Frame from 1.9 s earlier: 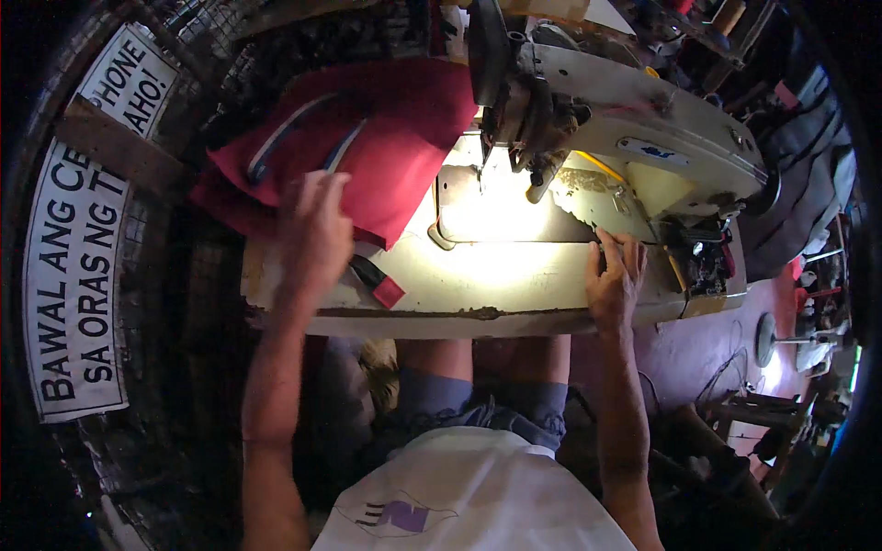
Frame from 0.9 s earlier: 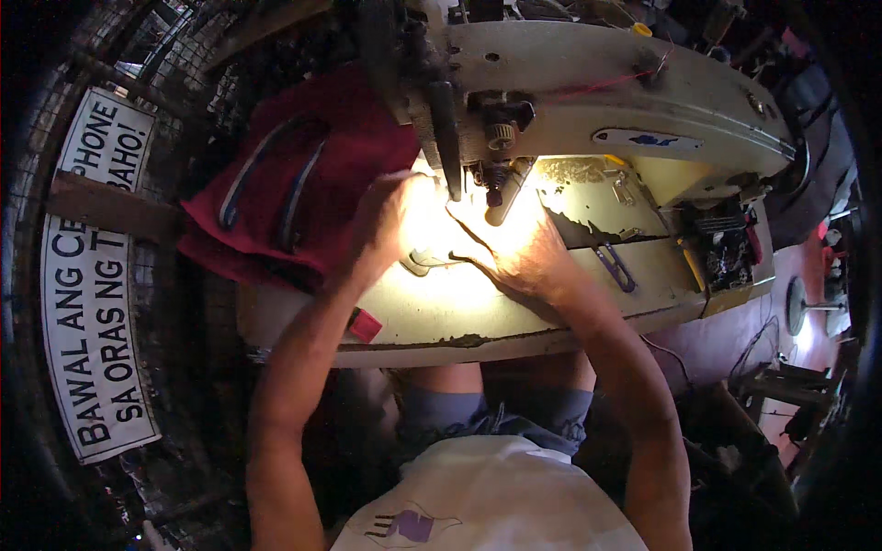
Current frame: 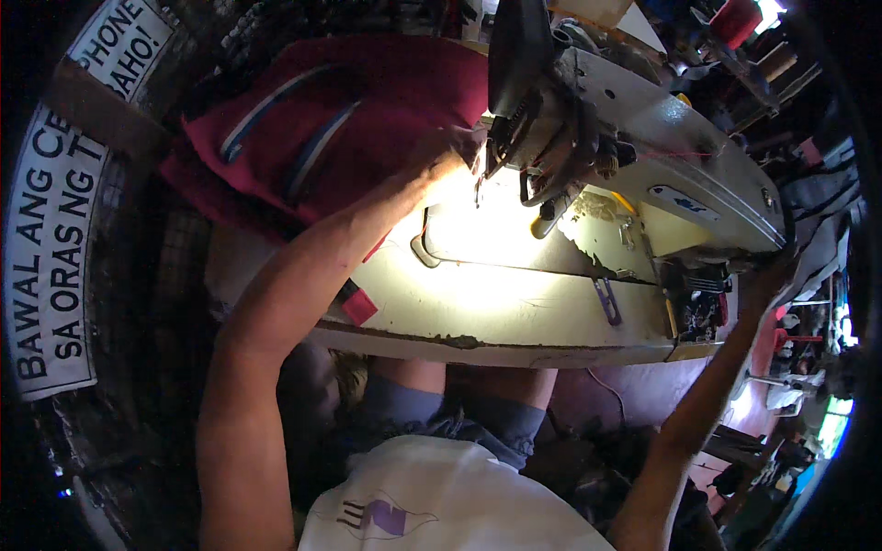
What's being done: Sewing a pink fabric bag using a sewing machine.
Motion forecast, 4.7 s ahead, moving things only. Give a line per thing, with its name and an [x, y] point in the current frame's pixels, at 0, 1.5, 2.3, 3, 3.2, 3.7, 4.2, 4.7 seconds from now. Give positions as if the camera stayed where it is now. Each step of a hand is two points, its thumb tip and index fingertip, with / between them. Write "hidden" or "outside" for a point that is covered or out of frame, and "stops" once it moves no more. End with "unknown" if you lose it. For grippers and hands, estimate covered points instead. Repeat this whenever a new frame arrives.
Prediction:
pink-red fabric bag: [324, 135] [324, 135] [309, 143] [249, 80] [260, 37] [247, 298] [257, 193] [299, 206]
thread snips: [606, 295] [625, 285] [624, 295] stops
left hand: [473, 171]/[472, 169] outside outside [304, 179]/[387, 147] [144, 160]/[169, 111] [152, 386]/[143, 370] outside/[225, 7] [274, 327]/[278, 296]
right hand: [794, 246]/[791, 233] [628, 298]/[638, 284] [359, 217]/[354, 185] unknown

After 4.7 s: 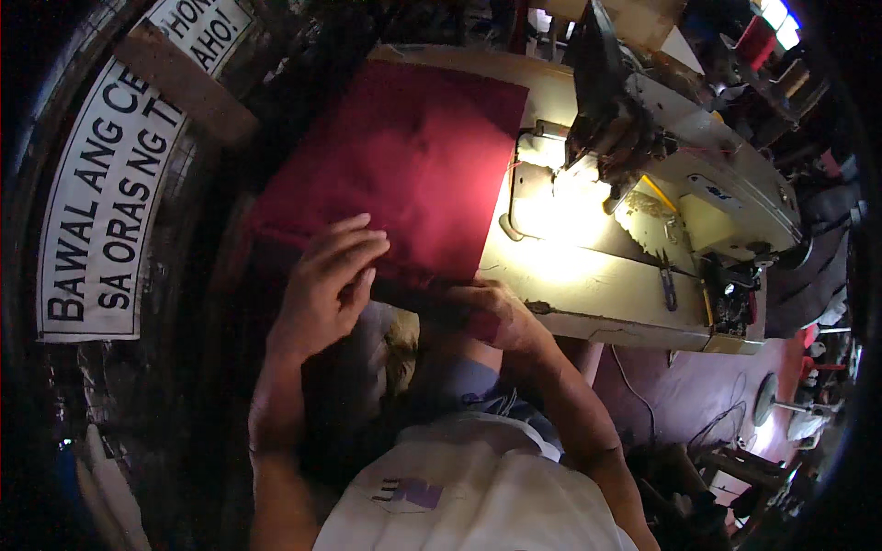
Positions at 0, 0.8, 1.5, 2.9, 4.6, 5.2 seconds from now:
pink-red fabric bag: [400, 179] [392, 146] [396, 196] [457, 153] [555, 229] [525, 228]
left hand: [377, 274]/[389, 245] [442, 239]/[447, 194] [293, 279]/[290, 246] [524, 99]/[523, 100] [500, 196]/[517, 190] [472, 201]/[479, 197]
right hand: [459, 327]/[436, 288] [502, 255]/[492, 232] [425, 255]/[416, 231] [474, 252]/[468, 238] [488, 314]/[500, 323] [477, 324]/[484, 305]

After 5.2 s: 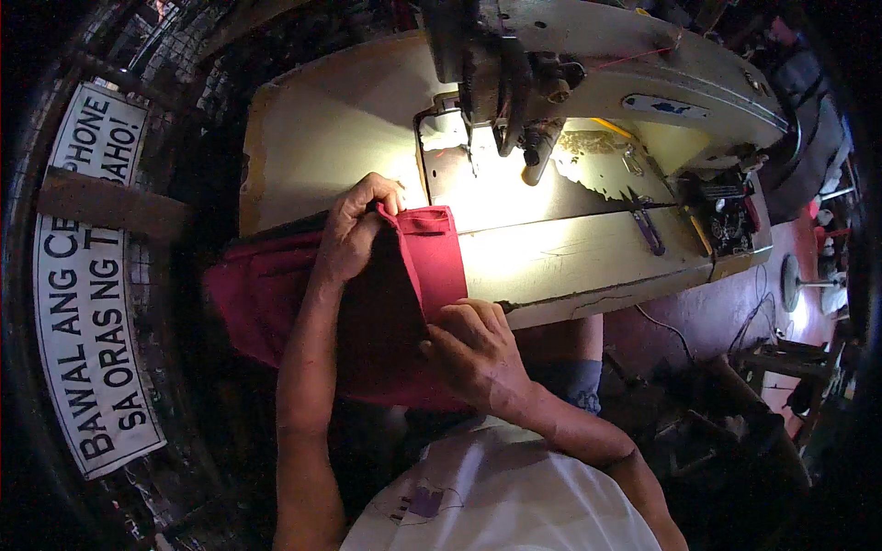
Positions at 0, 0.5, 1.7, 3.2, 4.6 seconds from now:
left hand: [385, 219]/[391, 213] [379, 224]/[390, 213] [313, 210]/[313, 192] [238, 259]/[232, 252] [380, 228]/[383, 214]
right hand: [437, 346]/[435, 327] [453, 343]/[436, 322] [460, 259]/[454, 243] [421, 195]/[412, 175] [436, 199]/[428, 173]

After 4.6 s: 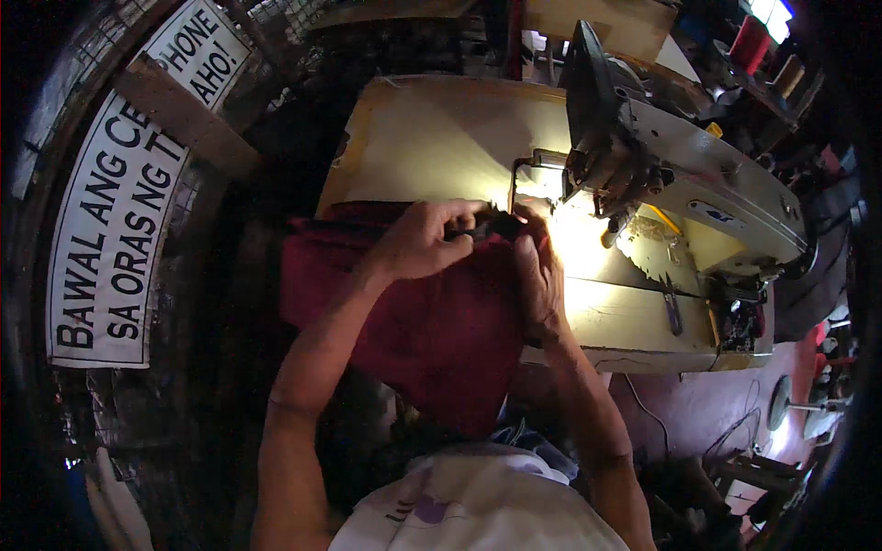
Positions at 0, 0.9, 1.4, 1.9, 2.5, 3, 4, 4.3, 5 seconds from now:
pink-red fabric bag: [420, 314] [428, 317] [431, 312] [430, 313] [450, 311] stops
left hand: [467, 243]/[472, 233] [495, 224]/[497, 214] [481, 214]/[476, 222] [474, 217]/[479, 224] [516, 218]/[528, 209] [499, 246]/[516, 226] [512, 241]/[514, 237] [514, 233]/[511, 231] [515, 240]/[505, 232]
right hand: [528, 235]/[520, 212] [525, 273]/[548, 247] [491, 328]/[494, 281] [525, 282]/[512, 250] [555, 272]/[547, 255] [545, 266]/[543, 256] [528, 314]/[543, 291] [518, 285]/[538, 281] [537, 265]/[544, 285]

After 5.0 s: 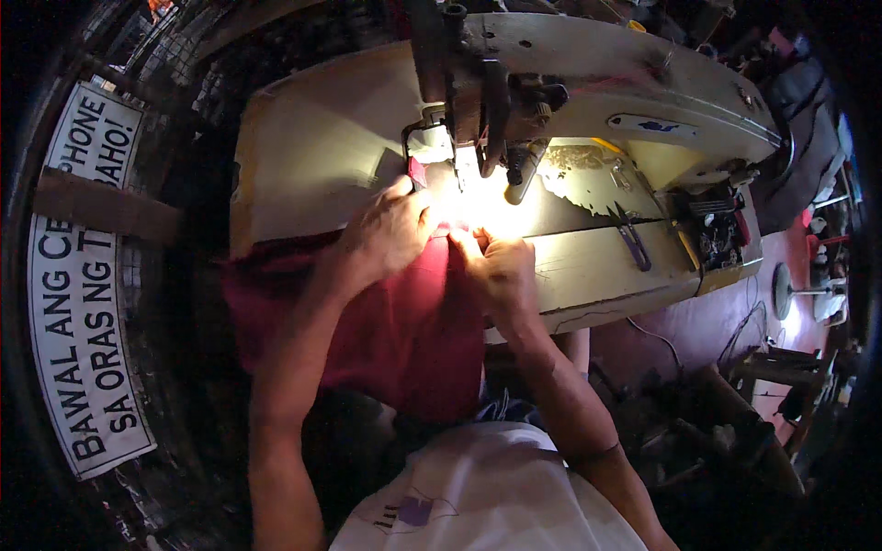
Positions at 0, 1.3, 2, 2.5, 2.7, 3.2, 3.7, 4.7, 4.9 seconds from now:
pink-red fabric bag: [372, 317] [371, 321] [368, 320] [370, 317] [370, 317] [372, 294] [371, 291] [381, 298] [374, 297]
left hand: [427, 216]/[416, 210] [432, 242]/[444, 225] [437, 246]/[443, 231] [439, 247]/[452, 231] [434, 246]/[451, 230] [448, 212]/[459, 194] stops
right hand: [456, 237]/[473, 256] [450, 286]/[447, 253] [453, 268]/[454, 254] [453, 268]/[454, 246] [456, 264]/[457, 248] [469, 232]/[470, 213] [468, 229]/[470, 212] [497, 199]/[497, 187] [599, 219]/[615, 181]

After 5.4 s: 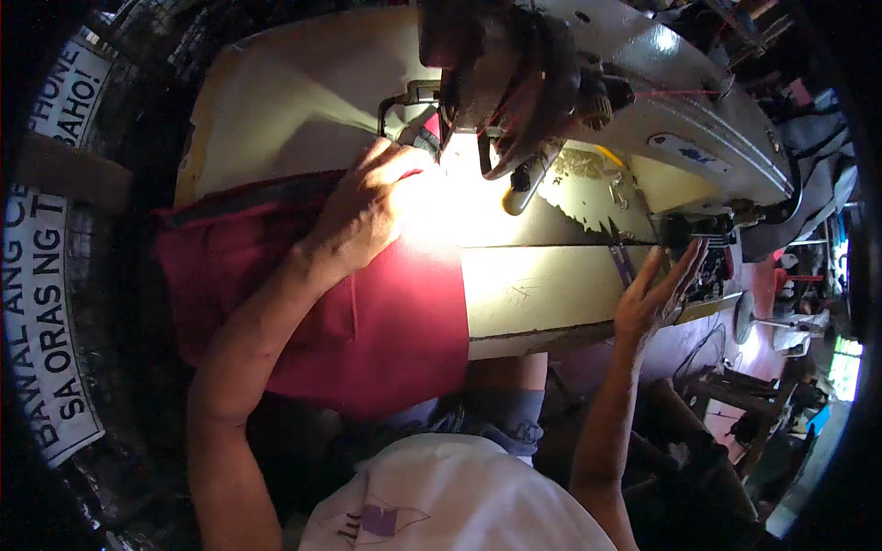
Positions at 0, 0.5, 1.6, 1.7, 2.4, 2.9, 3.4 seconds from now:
pink-red fabric bag: [331, 296] [327, 294] [327, 295] [327, 294] [329, 287] [329, 302] [324, 316]
left hand: [417, 203]/[442, 184] [430, 193]/[443, 175] [425, 196]/[438, 181] [427, 197]/[437, 184] [428, 198]/[438, 185] [412, 230]/[419, 211] [316, 220]/[307, 218]
right hand: [660, 249]/[700, 237] [659, 248]/[688, 236] [661, 250]/[683, 240] [661, 250]/[685, 239] [561, 345]/[573, 328] [444, 406]/[455, 388] [444, 433]/[435, 415]

